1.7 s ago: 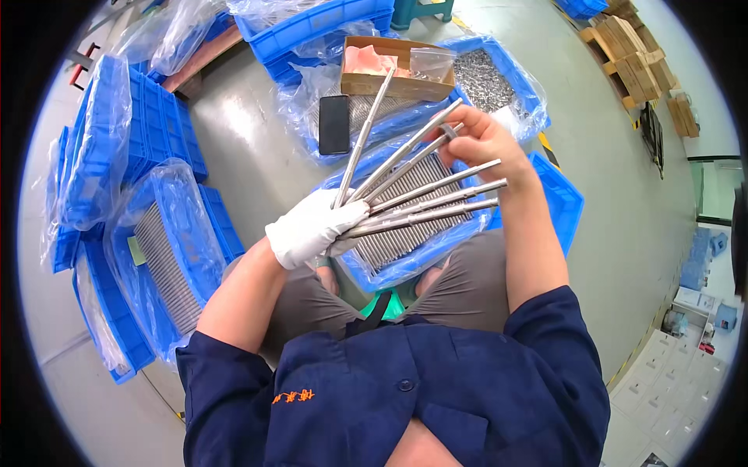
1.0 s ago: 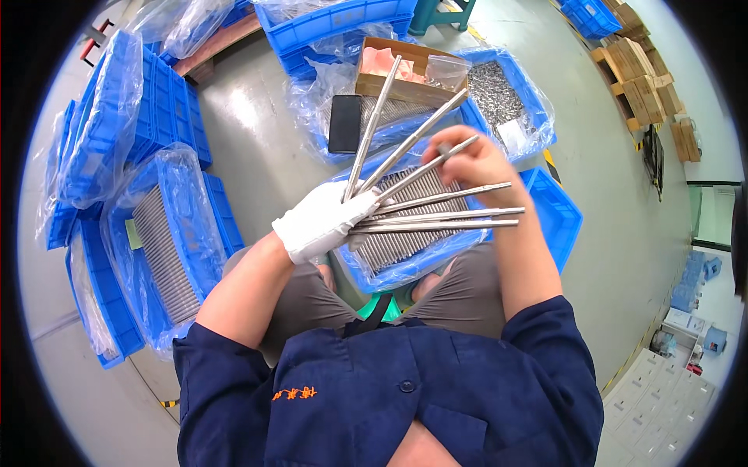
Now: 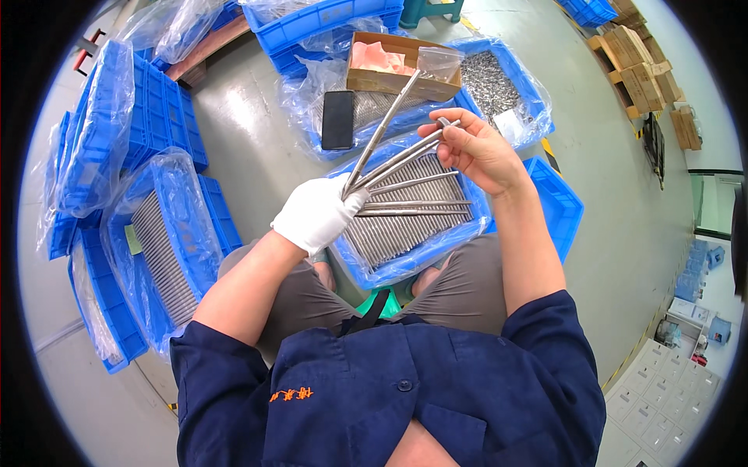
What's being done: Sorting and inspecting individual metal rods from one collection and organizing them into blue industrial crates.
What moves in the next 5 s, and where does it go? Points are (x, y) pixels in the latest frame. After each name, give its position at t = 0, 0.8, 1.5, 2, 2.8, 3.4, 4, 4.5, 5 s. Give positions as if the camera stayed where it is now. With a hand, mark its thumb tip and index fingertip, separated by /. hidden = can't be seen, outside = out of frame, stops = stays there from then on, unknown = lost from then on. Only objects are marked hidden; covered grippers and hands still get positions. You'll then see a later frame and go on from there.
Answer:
bundle of metal rods: (395, 179) (408, 206) (429, 231) (456, 237) (137, 265) (172, 222) (172, 229) (173, 229) hidden
small metal ring gauge: (445, 124) (470, 108) (430, 165) (504, 117) hidden hidden hidden hidden hidden
left hand: (366, 192)/(359, 189) (378, 217)/(370, 233) (396, 247)/(387, 258) (428, 268)/(400, 288) (134, 292)/(135, 287) (155, 232)/(158, 225) (165, 241)/(155, 222) (166, 239)/(158, 221) (162, 229)/(151, 222)
right hand: (446, 129)/(434, 114) (478, 106)/(463, 92) (435, 182)/(415, 155) (514, 107)/(494, 99) (555, 126)/(543, 118) (558, 146)/(552, 147) (538, 139)/(532, 138) (532, 137)/(526, 135) (530, 144)/(525, 140)

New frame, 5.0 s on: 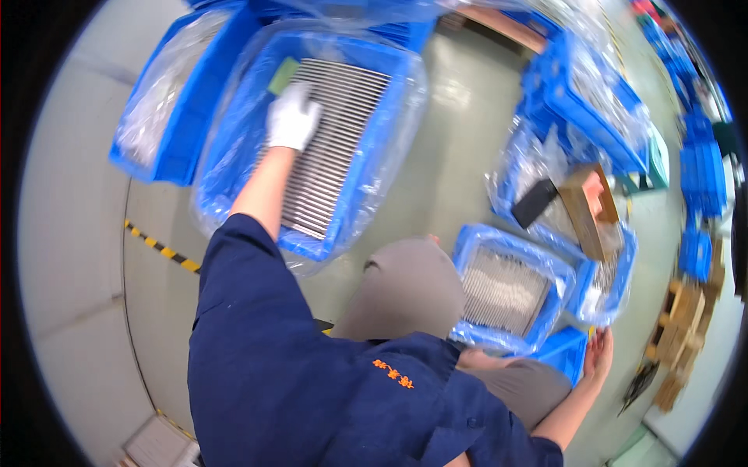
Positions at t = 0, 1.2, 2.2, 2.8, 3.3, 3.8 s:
bundle of metal rods: hidden hidden (442, 281) (454, 284) (454, 288) (551, 283)
left hand: (313, 103)/(308, 83) (448, 251)/(455, 252) (434, 269)/(436, 259) (462, 270)/(459, 268) (461, 264)/(457, 262) (524, 313)/(517, 299)
right hand: (608, 330)/(605, 323) (625, 341)/(618, 330) (621, 329)/(612, 318) (621, 328)/(612, 316) (624, 323)/(616, 312) (619, 316)/(618, 309)

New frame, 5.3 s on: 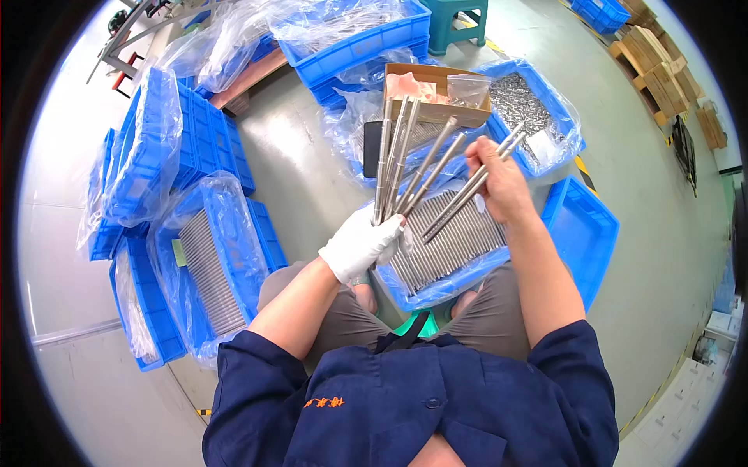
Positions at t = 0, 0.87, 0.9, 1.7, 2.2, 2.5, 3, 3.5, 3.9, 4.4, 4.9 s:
bundle of metal rods: (407, 173) (451, 226) (454, 224) (425, 186) (388, 204) (406, 215) (445, 310) (430, 250) (423, 165) (397, 151) (402, 159)
left hand: (406, 215)/(406, 220) (416, 265)/(440, 286) (418, 267)/(442, 286) (424, 225)/(436, 237) (419, 220)/(427, 223) (430, 249)/(436, 244) (456, 351)/(465, 336) (437, 286)/(447, 284) (419, 218)/(430, 225) (393, 199)/(392, 212) (399, 210)/(402, 226)
right hand: (483, 138)/(469, 154) (537, 124)/(515, 138) (551, 119)/(533, 130) (490, 155)/(487, 162) (396, 302)/(393, 276) (475, 199)/(464, 193) (422, 232)/(406, 255) (422, 222)/(407, 224) (477, 133)/(457, 142) (459, 173)/(441, 157) (488, 133)/(481, 111)

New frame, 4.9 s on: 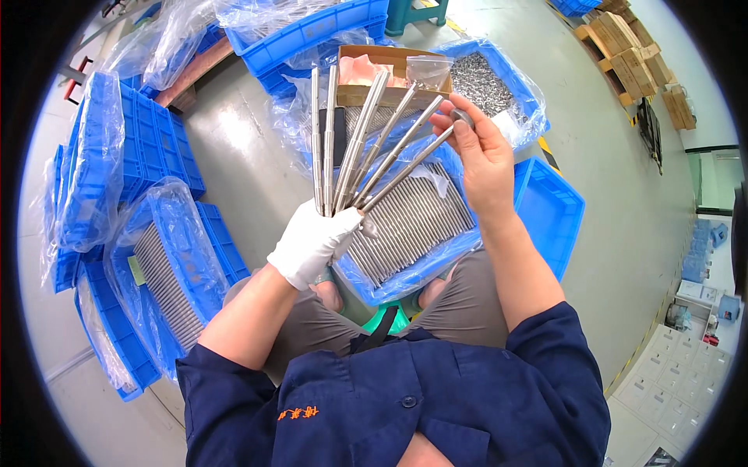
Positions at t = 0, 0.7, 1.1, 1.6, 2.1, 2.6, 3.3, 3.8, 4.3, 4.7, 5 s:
small metal ring gauge: (462, 118) (497, 111) (467, 134) (461, 142) (468, 148) (469, 132) (401, 174) (462, 132) (465, 150) (404, 187) (413, 169)
bundle of metal rods: (362, 154) (361, 149) (366, 153) (359, 153) (360, 153) (355, 150) (352, 152) (379, 179) (378, 187) (378, 189) (370, 173)
left hand: (361, 213)/(366, 229) (352, 213)/(354, 220) (353, 209)/(353, 208) (348, 207)/(346, 205) (346, 211)/(343, 207) (341, 204)/(341, 201) (347, 200)/(347, 209) (362, 219)/(357, 234) (360, 233)/(355, 238) (368, 231)/(364, 239) (354, 209)/(354, 218)
right hand: (460, 122)/(452, 97) (487, 127)/(478, 93) (470, 142)/(452, 122) (462, 152)/(449, 129) (468, 160)/(457, 139) (467, 138)/(458, 115) (403, 186)/(392, 163) (464, 139)/(447, 118) (464, 167)/(448, 133) (411, 205)/(391, 174) (422, 178)/(409, 154)

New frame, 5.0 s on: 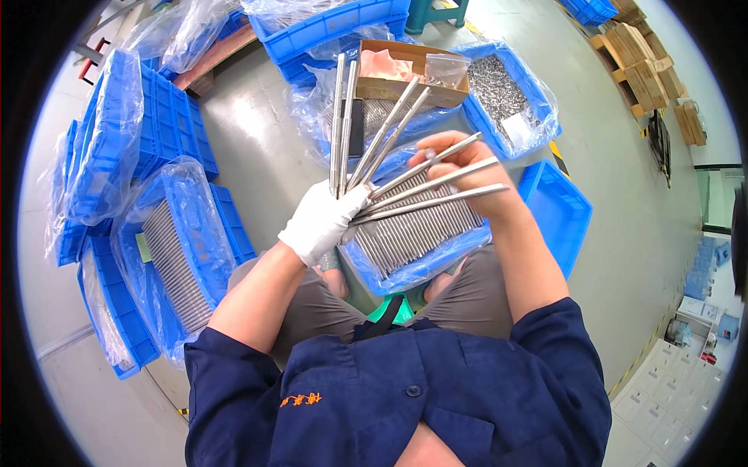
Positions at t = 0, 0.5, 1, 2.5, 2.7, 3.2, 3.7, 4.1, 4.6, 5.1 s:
small metal ring gauge: (430, 156) (531, 108) (481, 132) (470, 130) (468, 132) (471, 130) (474, 128) (474, 137) (449, 155) (464, 136)
bundle of metal rods: (388, 158) (379, 150) (400, 182) (407, 186) (405, 185) (401, 181) (428, 233) (425, 238) (427, 235) (427, 228)
left hand: (371, 191)/(369, 202) (364, 193)/(357, 208) (379, 222)/(374, 231) (381, 213)/(372, 211) (381, 212)/(371, 209) (374, 204)/(367, 202) (393, 246)/(374, 271) (390, 249)/(373, 273) (398, 254)/(376, 272) (398, 249)/(379, 262)
right hand: (438, 165)/(426, 142) (517, 115)/(505, 101) (486, 140)/(467, 122) (475, 133)/(459, 123) (471, 136)/(457, 124) (433, 149)/(423, 141) (481, 131)/(456, 118) (479, 144)/(460, 129) (455, 171)/(437, 148) (469, 138)/(454, 129)

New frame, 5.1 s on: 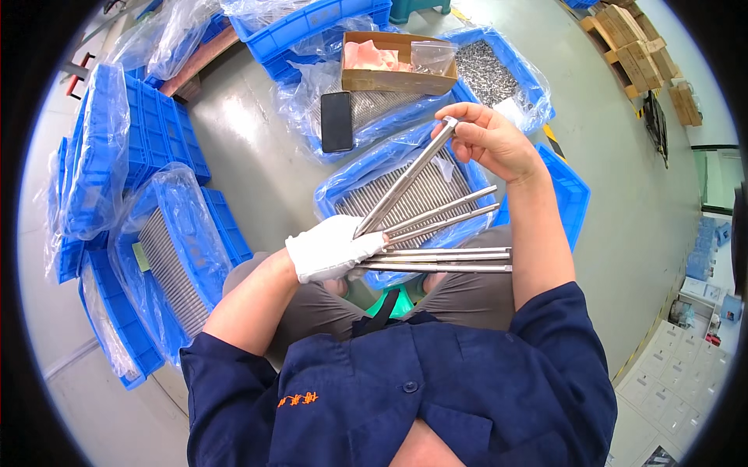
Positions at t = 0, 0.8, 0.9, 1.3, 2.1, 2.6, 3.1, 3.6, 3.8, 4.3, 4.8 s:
small metal ring gauge: (451, 123) (453, 120) (451, 123) (448, 125) (398, 160) hidden hidden hidden hidden hidden hidden
bundle of metal rods: (418, 219) (414, 211) (414, 209) (408, 200) (403, 195) (380, 158) (371, 187) (435, 142) (437, 144) (420, 137) (370, 129)
left hand: (390, 242)/(373, 257) (386, 231)/(375, 233) (385, 228)/(374, 229) (381, 222)/(369, 224) (378, 212)/(368, 213) (379, 222)/(378, 224) (379, 223)/(371, 233) (315, 154)/(350, 160) (348, 152)/(383, 156) (408, 196)/(419, 207) (358, 185)/(361, 195)
right hand: (457, 125)/(441, 116) (458, 127)/(441, 112) (456, 128)/(439, 115) (451, 132)/(435, 117) (404, 169)/(394, 152) (466, 105)/(454, 103) (384, 187)/(375, 171) (407, 137)/(410, 137) (415, 133)/(416, 136) (395, 154)/(388, 155) (406, 168)/(382, 151)

